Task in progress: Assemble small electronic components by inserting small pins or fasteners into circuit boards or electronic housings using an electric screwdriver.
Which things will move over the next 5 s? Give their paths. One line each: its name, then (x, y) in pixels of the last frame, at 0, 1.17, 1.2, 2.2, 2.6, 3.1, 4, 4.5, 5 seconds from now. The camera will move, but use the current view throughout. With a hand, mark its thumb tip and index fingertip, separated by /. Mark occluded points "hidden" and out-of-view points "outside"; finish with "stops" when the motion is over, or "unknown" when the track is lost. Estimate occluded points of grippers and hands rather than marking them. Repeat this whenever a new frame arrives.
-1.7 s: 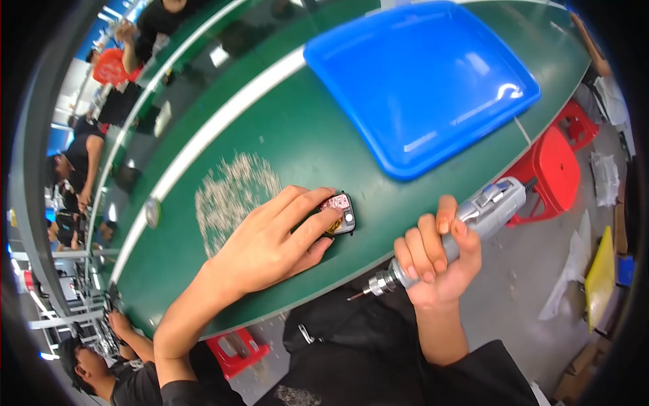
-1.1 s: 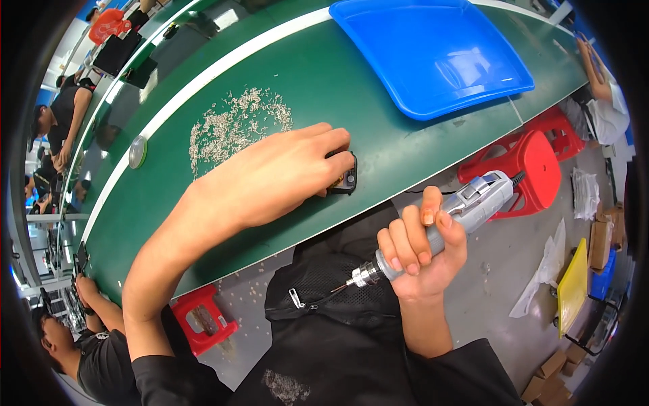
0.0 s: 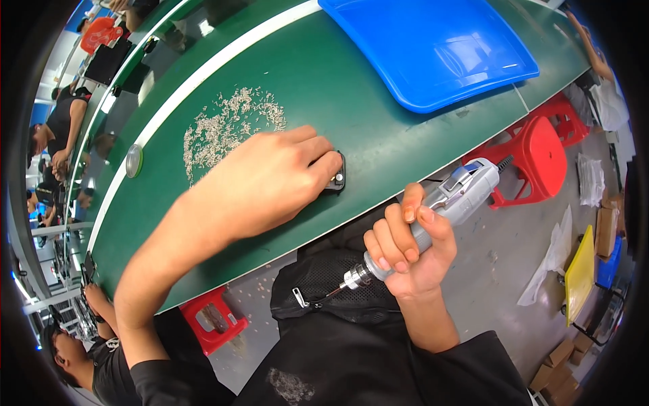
silver electric screwdriver: (431, 221) (417, 207) (415, 207) (479, 153) (446, 126) (408, 124) (427, 148) (432, 156) (435, 156)
small black electronic housing: (334, 173) (362, 172) (361, 172) (358, 175) (354, 171) (350, 172) (150, 240) (110, 257) hidden
left hand: (310, 184)/(323, 168) (346, 213)/(352, 184) (345, 215)/(351, 186) (343, 208)/(350, 184) (346, 201)/(349, 186) (348, 213)/(351, 188) (152, 247)/(135, 230) (186, 163)/(183, 154) (180, 157)/(179, 154)
right hand: (427, 207)/(415, 218) (388, 210)/(382, 217) (388, 210)/(382, 217) (539, 109)/(512, 119) (490, 71)/(464, 88) (445, 71)/(427, 104) (442, 121)/(429, 135) (443, 132)/(430, 145) (439, 132)/(426, 146)

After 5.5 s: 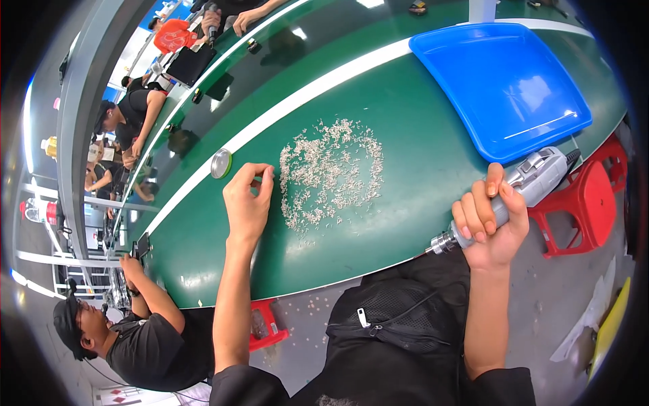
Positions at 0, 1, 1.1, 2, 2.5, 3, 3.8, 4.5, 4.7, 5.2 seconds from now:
silver electric screwdriver: (502, 203) (504, 264) (500, 271) (506, 261) (529, 211) (528, 203) (529, 222) (489, 252) (486, 246) (537, 214)
small black electronic housing: (418, 7) (418, 7) (418, 7) (418, 7) (418, 7) (418, 7) (457, 152) (451, 215) (448, 217) (445, 221)
tiny silver screw: (273, 168) (392, 293) (388, 297) (400, 280) (435, 237) (441, 235) (443, 261) hidden hidden hidden
left hand: (269, 170)/(267, 170) (368, 282)/(375, 283) (373, 287)/(383, 291) (415, 294)/(400, 272) (369, 242)/(367, 244) (377, 38)/(366, 25) (407, 189)/(431, 158) (418, 234)/(435, 213) (420, 242)/(435, 220) (415, 242)/(434, 220)
right hand: (508, 180)/(497, 192) (558, 229)/(539, 237) (559, 235)/(540, 241) (552, 225)/(533, 232) (536, 187)/(528, 194) (535, 188)/(525, 195) (537, 211)/(526, 220) (483, 237)/(470, 245) (476, 236)/(467, 240) (583, 183)/(558, 199)

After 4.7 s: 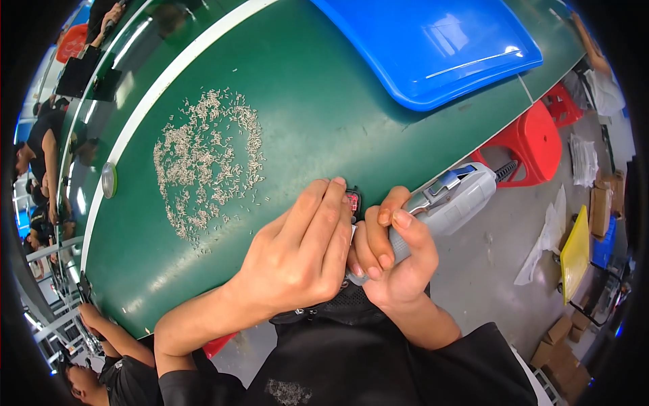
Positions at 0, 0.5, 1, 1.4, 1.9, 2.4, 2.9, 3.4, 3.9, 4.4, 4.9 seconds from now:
silver electric screwdriver: (418, 223) (495, 191) (451, 162) (416, 168) (454, 193) (425, 170) (429, 168) (424, 172) (429, 176) (443, 213) (442, 280)
small black electronic housing: (351, 205) (356, 209) (351, 208) (351, 203) (267, 261) (106, 281) (106, 281) (106, 281) (106, 281) hidden hidden
tiny silver screw: hidden hidden hidden hidden hidden hidden hidden hidden hidden (289, 278) (299, 323)
left hand: (329, 225)/(341, 197) (323, 224)/(339, 197) (326, 221)/(332, 204) (332, 232)/(338, 203) (258, 273)/(254, 241) (161, 208)/(151, 190) (159, 183)/(156, 178) (151, 186)/(147, 179) (144, 194)/(143, 196) (283, 282)/(279, 283) (298, 313)/(315, 314)
right hand: (401, 211)/(390, 218) (575, 154)/(533, 173) (528, 108)/(489, 134) (480, 122)/(452, 153) (540, 173)/(509, 175) (433, 141)/(419, 161) (426, 149)/(411, 168) (424, 147)/(410, 169) (427, 149)/(413, 167) (491, 166)/(471, 189) (535, 242)/(506, 255)

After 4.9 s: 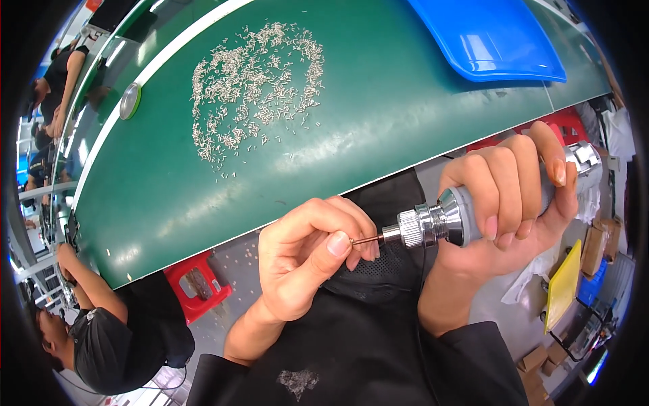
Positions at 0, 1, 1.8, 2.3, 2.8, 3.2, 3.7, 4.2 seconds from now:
silver electric screwdriver: (502, 203) (504, 178) (476, 121) (486, 136) (477, 180) (473, 180) (473, 171) (530, 146)
small black electronic housing: hidden hidden outside outside (433, 113) (444, 119) (441, 116) (435, 123)
tiny silver screw: (354, 242) (363, 211) (359, 160) (363, 193) (366, 230) (366, 230) hidden hidden
left hand: (344, 238)/(359, 246) (373, 219)/(368, 204) outside (338, 32)/(364, 4) (383, 154)/(416, 124) (393, 152)/(409, 127) (387, 160)/(411, 129) (382, 165)/(408, 134)
right hand: (574, 167)/(557, 171) (563, 147)/(547, 159) (480, 112)/(466, 120) (484, 129)/(468, 140) (479, 167)/(460, 182) (472, 168)/(455, 181) (463, 161)/(448, 173) (564, 143)/(532, 154)

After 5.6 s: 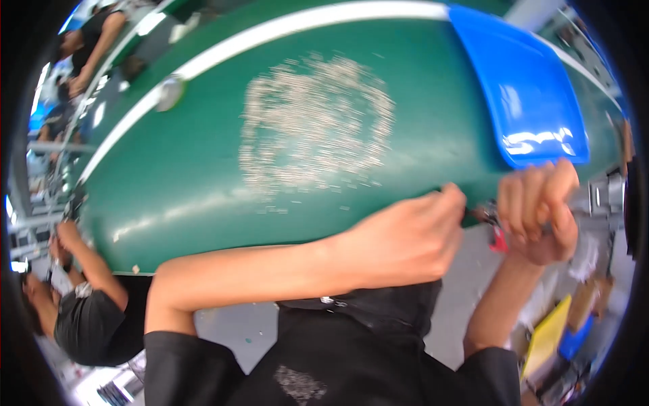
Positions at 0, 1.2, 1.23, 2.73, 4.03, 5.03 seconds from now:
silver electric screwdriver: (548, 205) (514, 200) (515, 201) (515, 284) (514, 287) (507, 284)
small black electronic housing: (464, 211) (110, 203) (110, 203) hidden hidden hidden
left hand: (422, 243)/(435, 218) (236, 121)/(235, 115) (230, 121)/(228, 116) (373, 279)/(366, 279) (387, 274)/(399, 267) (371, 274)/(356, 295)
right hand: (566, 210)/(551, 206) (524, 183)/(515, 190) (523, 183)/(514, 189) (572, 265)/(559, 271) (565, 273)/(556, 269) (561, 267)/(551, 267)

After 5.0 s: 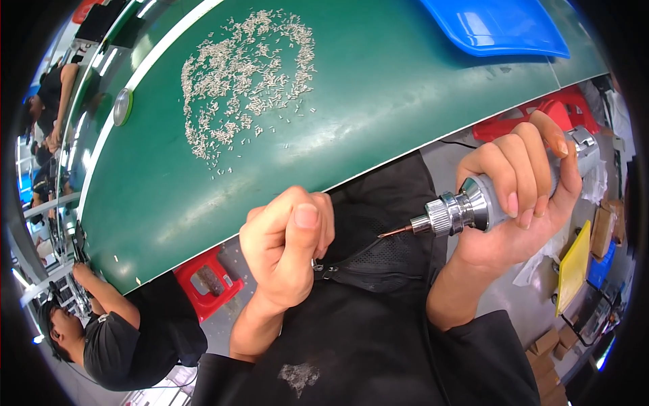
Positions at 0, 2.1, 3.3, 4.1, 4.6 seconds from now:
silver electric screwdriver: (512, 190) (501, 134) (509, 116) (496, 163) (480, 147)
small black electronic housing: outside outside (388, 59) (428, 19) (451, 63)
left hand: (316, 208)/(318, 242) (251, 135)/(238, 167) (371, 92)/(382, 65) (376, 89)/(384, 65) (388, 132)/(405, 105)
right hand: (578, 152)/(564, 152) (529, 100)/(517, 105) (515, 104)/(505, 108) (503, 140)/(492, 150) (464, 138)/(451, 143)

